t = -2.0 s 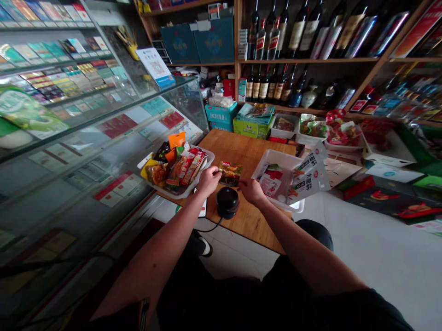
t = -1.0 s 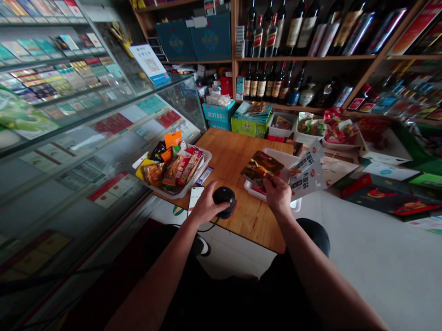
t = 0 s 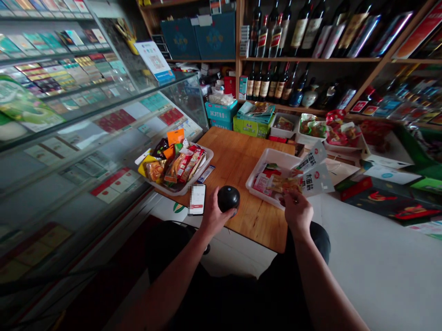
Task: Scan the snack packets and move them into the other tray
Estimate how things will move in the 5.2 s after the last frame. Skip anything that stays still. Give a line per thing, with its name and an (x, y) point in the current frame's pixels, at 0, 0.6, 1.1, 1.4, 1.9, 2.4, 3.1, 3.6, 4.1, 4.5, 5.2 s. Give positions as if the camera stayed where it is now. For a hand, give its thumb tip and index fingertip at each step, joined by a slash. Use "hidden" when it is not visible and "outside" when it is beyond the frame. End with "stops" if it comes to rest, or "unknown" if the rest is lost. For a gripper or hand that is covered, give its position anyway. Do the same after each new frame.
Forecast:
gold-brown snack packet: (286, 187) (276, 191) stops
clear packet with orange snack: hidden hidden hidden hidden hidden hidden (189, 179) (207, 172) (223, 167) (232, 158) (236, 162)
left hand: (232, 208)/(219, 189) (175, 224)/(171, 221) (172, 225)/(172, 224) (165, 231)/(163, 234) (175, 202)/(175, 200) (176, 176)/(170, 167) (172, 179)/(182, 171) (192, 178)/(191, 174) (224, 183)/(226, 188) (229, 175)/(230, 178) (231, 176)/(232, 178)
right hand: (287, 195)/(287, 192) (278, 210)/(279, 209) (265, 214)/(265, 213) (263, 215)/(263, 214) (229, 198)/(228, 196) (213, 206)/(209, 207) (226, 180)/(217, 189) (226, 192)/(225, 194) (233, 187)/(232, 187) (243, 181)/(239, 180) (245, 182)/(241, 182)

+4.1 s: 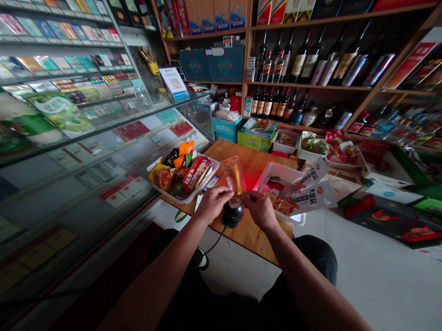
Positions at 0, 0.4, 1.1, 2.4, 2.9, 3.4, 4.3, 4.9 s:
clear packet with orange snack: (234, 177) (241, 169) (243, 173) (292, 180) (293, 191) (286, 191) (282, 193) (282, 193)
left hand: (234, 192)/(235, 197) (237, 185)/(238, 188) (238, 186)/(239, 188) (281, 189)/(284, 191) (289, 203)/(291, 202) (235, 195)/(237, 195) (193, 184)/(195, 186) (193, 185)/(193, 186)
right hand: (242, 197)/(239, 197) (250, 191)/(246, 190) (251, 193)/(247, 193) (293, 204)/(293, 199) (293, 205)/(296, 201) (270, 204)/(270, 200) (247, 205)/(244, 203) (241, 205)/(239, 203)

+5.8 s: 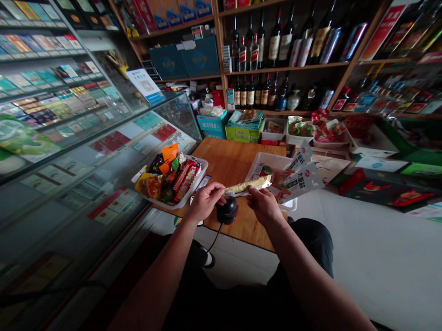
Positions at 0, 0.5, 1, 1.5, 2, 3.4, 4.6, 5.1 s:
pale yellow stick snack packet: (247, 186) (247, 180) (244, 178) (244, 184) (243, 185) (253, 187) (274, 182) (274, 182)
left hand: (224, 191)/(226, 190) (226, 185)/(226, 186) (224, 177)/(225, 179) (223, 183)/(225, 184) (223, 184)/(224, 185) (242, 167)/(243, 169) (279, 284)/(270, 288) (270, 298)/(263, 302)
right hand: (250, 187)/(251, 188) (259, 179)/(263, 180) (260, 175)/(262, 177) unknown

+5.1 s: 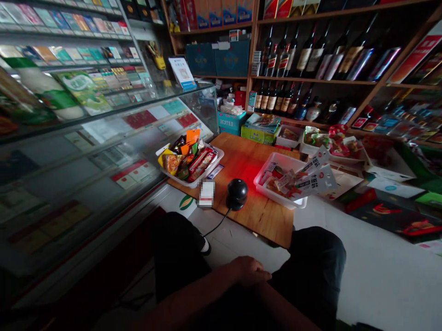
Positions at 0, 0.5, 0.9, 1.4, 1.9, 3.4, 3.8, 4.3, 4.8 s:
small green snack packet: (184, 169) (184, 169) (184, 169) (184, 164) (183, 159) (246, 165) (241, 166) (242, 170) (243, 172)
left hand: (271, 280)/(261, 284) (244, 229)/(244, 233) (193, 176)/(186, 174) (191, 177)/(185, 176) (180, 168)/(182, 167) (236, 168)/(236, 172) (231, 165)/(233, 167) (231, 169)/(234, 169) (232, 171)/(235, 172)

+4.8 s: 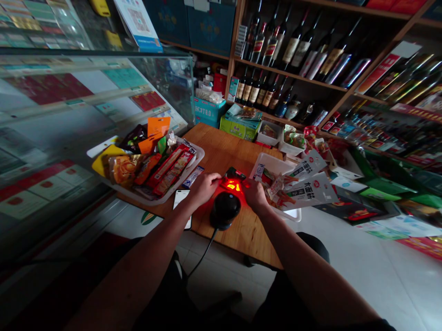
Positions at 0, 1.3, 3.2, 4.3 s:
small green snack packet: (233, 180) (265, 174) hidden hidden
long red snack packet: (172, 168) (172, 168) (169, 155) (221, 168)
left hand: (220, 180)/(224, 181) (216, 179)/(219, 176) (157, 178)/(150, 172) (196, 178)/(197, 170)
right hand: (241, 184)/(240, 188) (271, 183)/(272, 173) (184, 135)/(187, 139) (252, 162)/(256, 153)

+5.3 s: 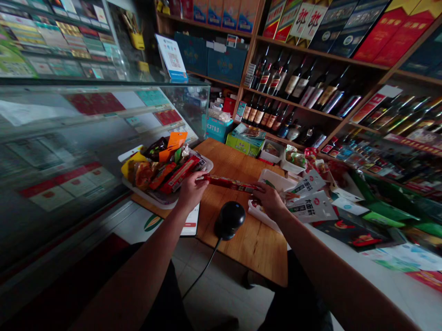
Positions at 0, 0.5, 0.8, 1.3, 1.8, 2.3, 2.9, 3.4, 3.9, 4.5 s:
long red snack packet: (231, 185) (222, 186) (221, 187) (220, 188) (226, 184) (264, 197) (269, 206) (285, 198) stops
slim white and red snack packet: hidden hidden hidden hidden hidden hidden (200, 169) (200, 169) (199, 164) (226, 173)
left hand: (209, 181)/(208, 173) (203, 181)/(204, 173) (201, 181)/(201, 174) (200, 182)/(201, 174) (210, 180)/(207, 170) (267, 206)/(266, 195) (285, 222)/(286, 207) (201, 182)/(198, 178) (194, 171)/(195, 175) (217, 180)/(213, 183)
right hand: (251, 191)/(252, 184) (243, 192)/(241, 189) (241, 193)/(240, 189) (240, 194)/(239, 191) (249, 192)/(249, 186) (286, 184)/(284, 183) (277, 184)/(276, 180) (237, 181)/(234, 179) (226, 175)/(223, 174) (240, 162)/(238, 168)

